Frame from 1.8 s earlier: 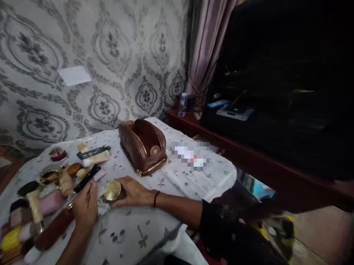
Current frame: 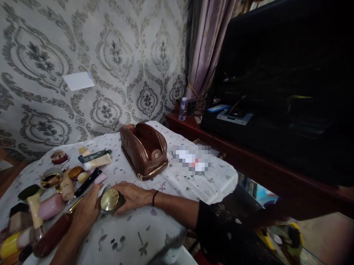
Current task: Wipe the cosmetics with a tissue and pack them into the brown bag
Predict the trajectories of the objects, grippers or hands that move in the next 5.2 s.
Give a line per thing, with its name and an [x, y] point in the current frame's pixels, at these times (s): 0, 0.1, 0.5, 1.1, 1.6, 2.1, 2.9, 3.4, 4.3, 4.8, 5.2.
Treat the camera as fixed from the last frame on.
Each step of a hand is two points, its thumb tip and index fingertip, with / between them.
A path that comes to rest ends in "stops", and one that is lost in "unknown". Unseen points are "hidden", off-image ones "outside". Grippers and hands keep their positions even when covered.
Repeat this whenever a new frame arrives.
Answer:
frosted jar with gold lid: [111, 200] [112, 201] [112, 205] [112, 197] [112, 200] [112, 202] [111, 204] [112, 197] [118, 195] [115, 193] [114, 192]
white tissue: [101, 191] [101, 192] [102, 191] [99, 191] [100, 199] [95, 190] [100, 191] [96, 189] [109, 194] [101, 191] [100, 200]
left hand: [101, 195]/[104, 186] [101, 194]/[103, 185] [104, 192]/[106, 186] [98, 194]/[103, 185] [102, 191]/[106, 185] [100, 185]/[99, 185] [106, 188]/[107, 181] [103, 186]/[103, 182] [107, 197]/[116, 184] [101, 193]/[105, 189] [95, 206]/[105, 192]
right hand: [114, 217]/[111, 198] [114, 216]/[111, 198] [117, 220]/[107, 199] [113, 219]/[109, 192] [113, 222]/[110, 197] [113, 221]/[110, 199] [112, 222]/[112, 203] [113, 214]/[110, 194] [114, 207]/[108, 187] stops

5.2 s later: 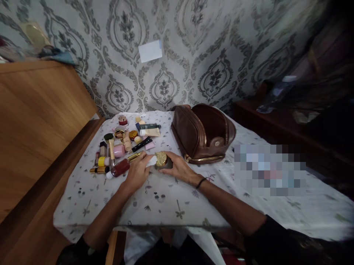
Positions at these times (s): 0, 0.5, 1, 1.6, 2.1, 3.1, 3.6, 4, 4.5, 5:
white tissue: [152, 161] [160, 170] [165, 168] [146, 161] [154, 174] [149, 158] [145, 169] [149, 160] [151, 160] [153, 168]
left hand: [147, 164]/[156, 157] [154, 170]/[163, 163] [158, 167]/[166, 167] [146, 163]/[150, 162] [152, 176]/[157, 173] [151, 158]/[153, 155] [143, 170]/[149, 165] [150, 163]/[154, 155] [150, 161]/[154, 155] [149, 170]/[156, 166]
right hand: [160, 170]/[159, 154] [161, 169]/[157, 156] [158, 173]/[155, 157] [157, 175]/[156, 158] [158, 172]/[156, 158] [157, 173]/[156, 156] [158, 173]/[156, 157] [158, 172]/[158, 158] [158, 167]/[155, 154] [162, 161]/[157, 152]

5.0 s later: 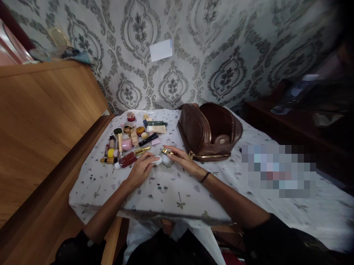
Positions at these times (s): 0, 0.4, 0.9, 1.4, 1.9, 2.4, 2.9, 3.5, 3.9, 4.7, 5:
frosted jar with gold lid: [165, 157] [165, 157] [166, 158] [164, 157] [161, 156] [164, 158] [163, 156] [164, 159] [163, 160] [162, 162] [165, 165]
left hand: [154, 162]/[161, 160] [155, 159]/[162, 156] [154, 162]/[163, 161] [155, 160]/[163, 157] [151, 162]/[159, 158] [157, 161]/[166, 156] [152, 162]/[159, 159] [154, 165]/[165, 163] [153, 164]/[162, 161] [153, 166]/[162, 162] [155, 168]/[166, 165]
right hand: [167, 155]/[163, 147] [167, 154]/[162, 149] [167, 155]/[165, 150] [167, 157]/[162, 149] [166, 158]/[163, 147] [165, 158]/[167, 154] [166, 159]/[164, 148] [166, 154]/[163, 150] [165, 159]/[162, 151] [164, 160]/[160, 152] [165, 157]/[162, 157]

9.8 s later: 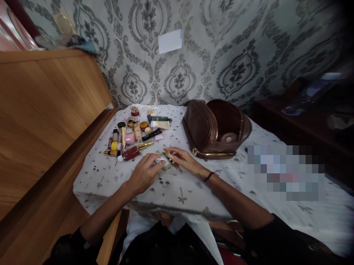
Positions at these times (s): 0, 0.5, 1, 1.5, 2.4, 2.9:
frosted jar with gold lid: [166, 160] [166, 157] [166, 156] [171, 147] [176, 151] [168, 150]
white tissue: [161, 160] [164, 161] [164, 163] [171, 157] [175, 151] [157, 163]
left hand: [155, 166]/[166, 163] [159, 167]/[170, 164] [163, 170]/[168, 167] [175, 170]/[181, 164] [167, 159]/[179, 155] [161, 153]/[159, 148]
right hand: [168, 156]/[163, 150] [166, 156]/[164, 153] [168, 151]/[167, 153] [175, 142]/[174, 148] [176, 144]/[175, 150] [174, 154]/[171, 141]

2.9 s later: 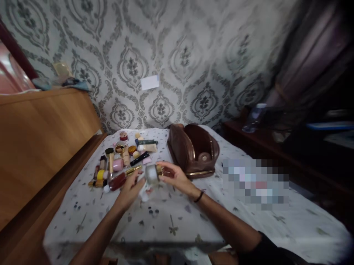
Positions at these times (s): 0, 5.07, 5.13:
white tissue: [144, 189] [148, 175] [148, 174]
left hand: [147, 177]/[146, 172] [153, 174]/[154, 175] [153, 174]/[154, 175]

